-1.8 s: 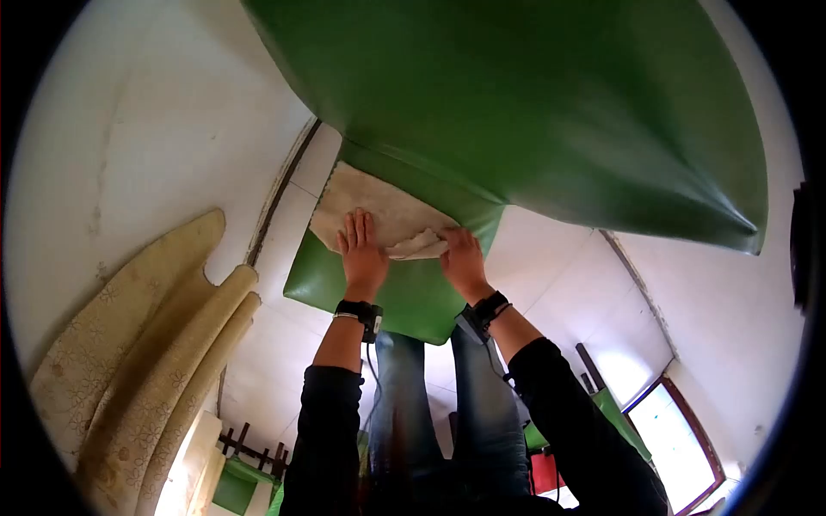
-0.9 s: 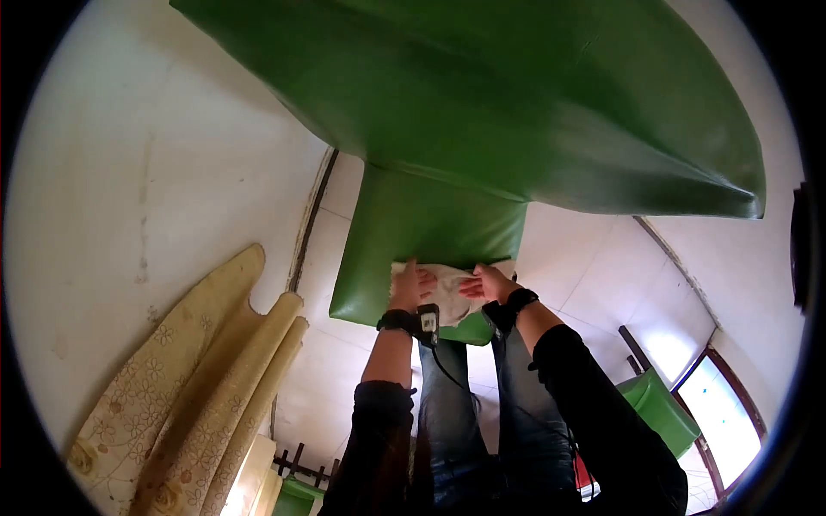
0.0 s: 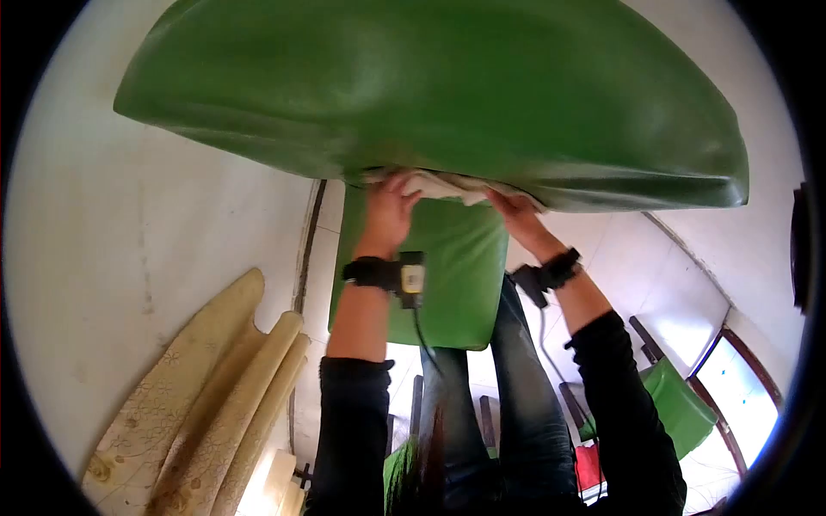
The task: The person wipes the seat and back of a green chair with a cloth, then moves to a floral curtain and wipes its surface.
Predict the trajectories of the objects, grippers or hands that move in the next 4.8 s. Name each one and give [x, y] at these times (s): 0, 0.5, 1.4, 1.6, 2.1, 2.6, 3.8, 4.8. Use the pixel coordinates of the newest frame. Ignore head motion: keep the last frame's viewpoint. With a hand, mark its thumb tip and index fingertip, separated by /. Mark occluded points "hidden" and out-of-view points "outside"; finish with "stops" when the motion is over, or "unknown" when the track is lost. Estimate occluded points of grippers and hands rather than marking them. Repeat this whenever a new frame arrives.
beige cleaning cloth: [449, 188] [361, 102] [276, 91] [361, 139] [471, 115] [430, 155] [419, 261] [444, 222]
left hand: [410, 184]/[413, 174] [206, 140]/[217, 120] [126, 134]/[127, 109] [270, 128]/[274, 115] [329, 96]/[339, 81] [367, 125]/[370, 115] [407, 286]/[386, 260] [442, 235]/[426, 202]
right hand: [488, 194]/[482, 194] [495, 117]/[469, 93] [424, 44]/[361, 64] [434, 143]/[419, 153] [646, 155]/[606, 123] [497, 165]/[485, 169] [466, 250]/[455, 230] [464, 225]/[464, 201]

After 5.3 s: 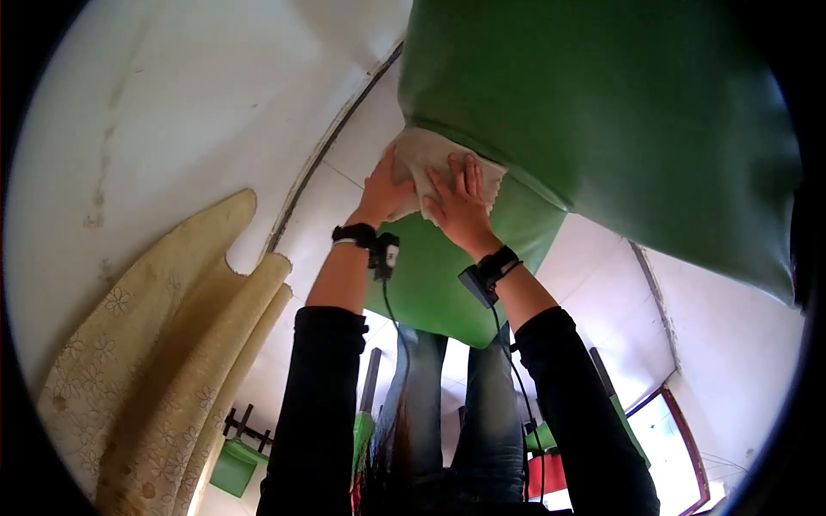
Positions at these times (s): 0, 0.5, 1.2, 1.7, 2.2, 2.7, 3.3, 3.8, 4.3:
beige cleaning cloth: [436, 170] [416, 290] [525, 234] [477, 314] [504, 230] [428, 293] [451, 195] [403, 209] [366, 282]
left hand: [413, 181]/[393, 151] [405, 300]/[393, 266] [517, 259]/[526, 225] [473, 334]/[483, 307] [476, 246]/[489, 210] [405, 310]/[405, 274] [432, 210]/[433, 170] [367, 224]/[368, 193] [349, 285]/[335, 250]
right hand: [429, 200]/[433, 169] [423, 324]/[428, 297] [532, 257]/[546, 235] [471, 342]/[498, 320] [514, 250]/[530, 229] [434, 317]/[449, 290] [449, 231]/[470, 201] [392, 240]/[409, 203] [364, 315]/[363, 290]

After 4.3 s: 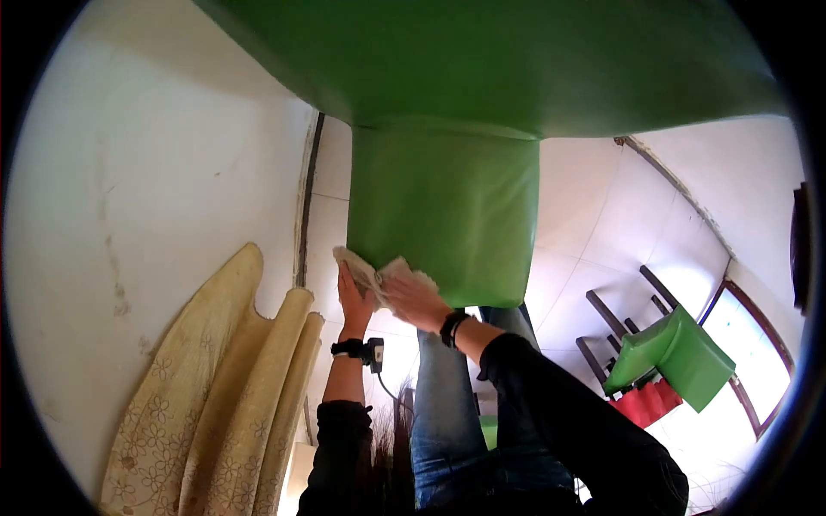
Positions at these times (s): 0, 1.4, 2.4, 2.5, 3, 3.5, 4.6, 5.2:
beige cleaning cloth: [382, 281] [470, 283] [472, 278] [473, 269] [475, 222] [473, 243] [464, 249] [397, 162]
left hand: [368, 290]/[344, 263] [459, 300]/[463, 281] [459, 305]/[456, 277] [458, 302]/[457, 272] [467, 259]/[457, 229] [464, 262]/[457, 232] [456, 266]/[444, 236] [378, 179]/[348, 162]
right hand: [392, 311]/[383, 289] [480, 308]/[485, 282] [481, 297]/[490, 271] [481, 284]/[489, 258] [475, 237]/[484, 208] [475, 264]/[485, 235] [473, 277]/[478, 247] [412, 185]/[408, 150]

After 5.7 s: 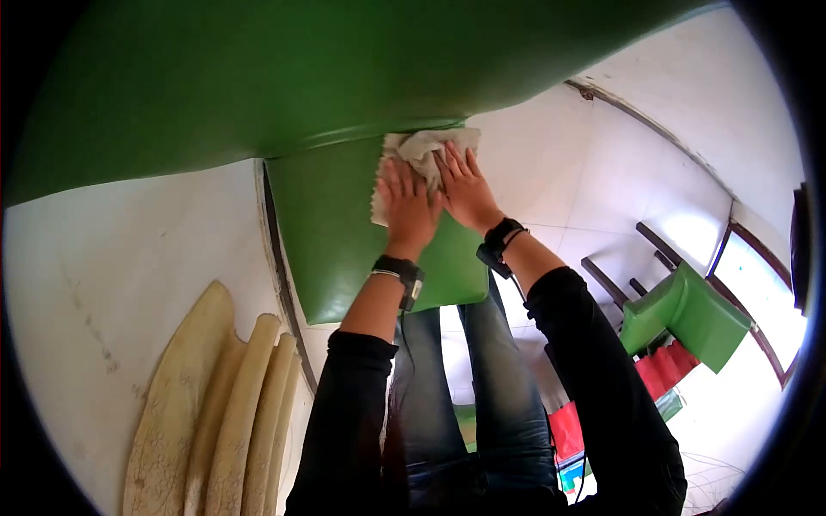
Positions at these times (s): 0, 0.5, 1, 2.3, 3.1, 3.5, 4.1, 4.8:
beige cleaning cloth: [422, 163] [459, 273] [451, 269] [330, 253] [316, 172] [327, 246] [384, 300] [439, 287]
left hand: [435, 193]/[414, 168] [463, 302]/[457, 274] [441, 296]/[442, 269] [332, 289]/[304, 277] [311, 191]/[292, 169] [313, 278]/[310, 260] [376, 304]/[364, 298] [396, 298]/[405, 292]
right hand: [438, 190]/[435, 154] [462, 300]/[477, 272] [459, 291]/[477, 266] [341, 275]/[321, 251] [347, 188]/[328, 151] [339, 272]/[314, 240] [415, 315]/[403, 297] [474, 294]/[473, 277]

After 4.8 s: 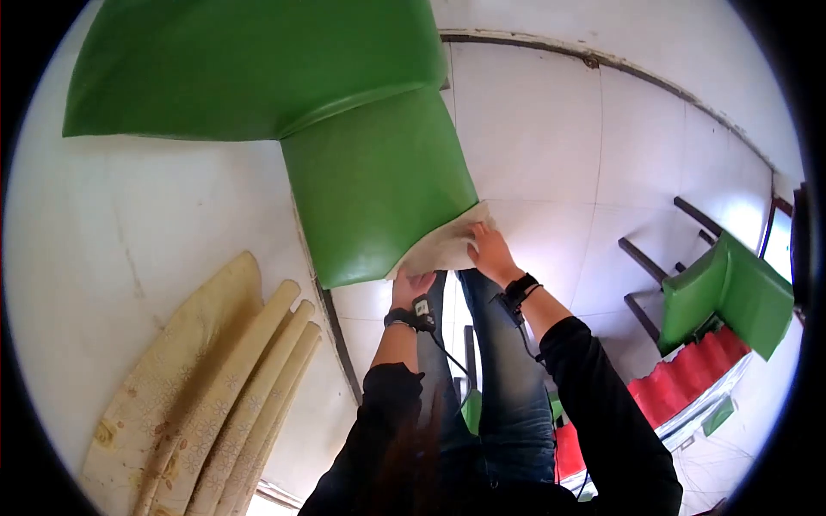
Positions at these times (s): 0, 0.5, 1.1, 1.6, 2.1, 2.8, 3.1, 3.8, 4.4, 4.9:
beige cleaning cloth: [443, 246] [401, 258] [370, 259] [373, 261] [372, 261] [446, 246] [430, 252] [373, 268] [364, 276] [397, 271]
left hand: [405, 261]/[416, 258] [356, 260]/[358, 262] [346, 260]/[353, 271] [350, 253]/[360, 265] [349, 254]/[359, 266] [445, 237]/[453, 245] [407, 249]/[418, 254] [348, 278]/[359, 285] [353, 282]/[348, 286] [392, 283]/[385, 287]
right hand: [472, 248]/[470, 230] [441, 241]/[438, 257] [382, 253]/[386, 264] [383, 250]/[391, 261] [381, 250]/[388, 264] [488, 238]/[496, 260] [438, 252]/[448, 271] [397, 258]/[403, 261] [378, 283]/[380, 272] [412, 270]/[419, 256]

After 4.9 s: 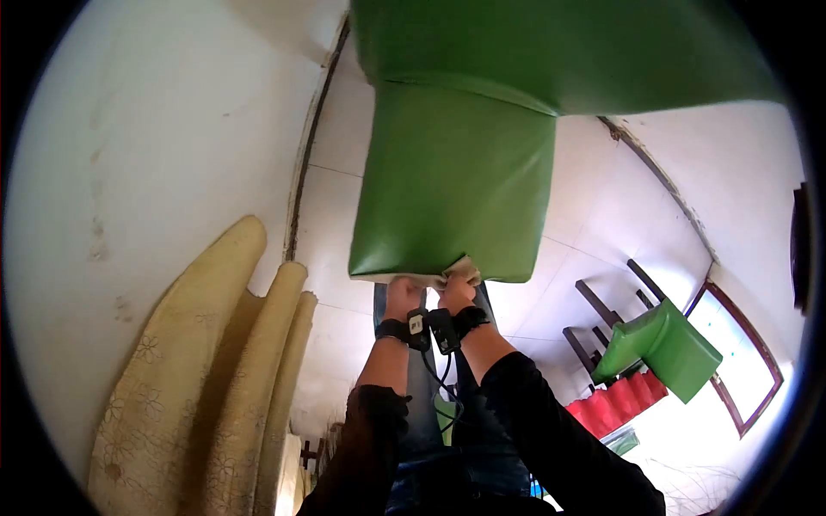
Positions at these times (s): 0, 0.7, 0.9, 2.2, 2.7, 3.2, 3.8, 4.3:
beige cleaning cloth: [429, 276] [482, 228] [474, 218] [493, 188] [477, 200] [449, 216] [430, 125] [502, 129]
left hand: [421, 288]/[412, 290] [428, 222]/[435, 240] [424, 208]/[433, 224] [422, 188]/[414, 172] [428, 242]/[435, 208] [444, 239]/[447, 207] [416, 147]/[417, 104] [485, 154]/[497, 115]
right hand: [443, 277]/[456, 266] [535, 217]/[525, 219] [539, 225]/[531, 226] [551, 213]/[541, 207] [512, 239]/[530, 217] [465, 245]/[475, 207] [441, 158]/[450, 118] [505, 150]/[528, 120]

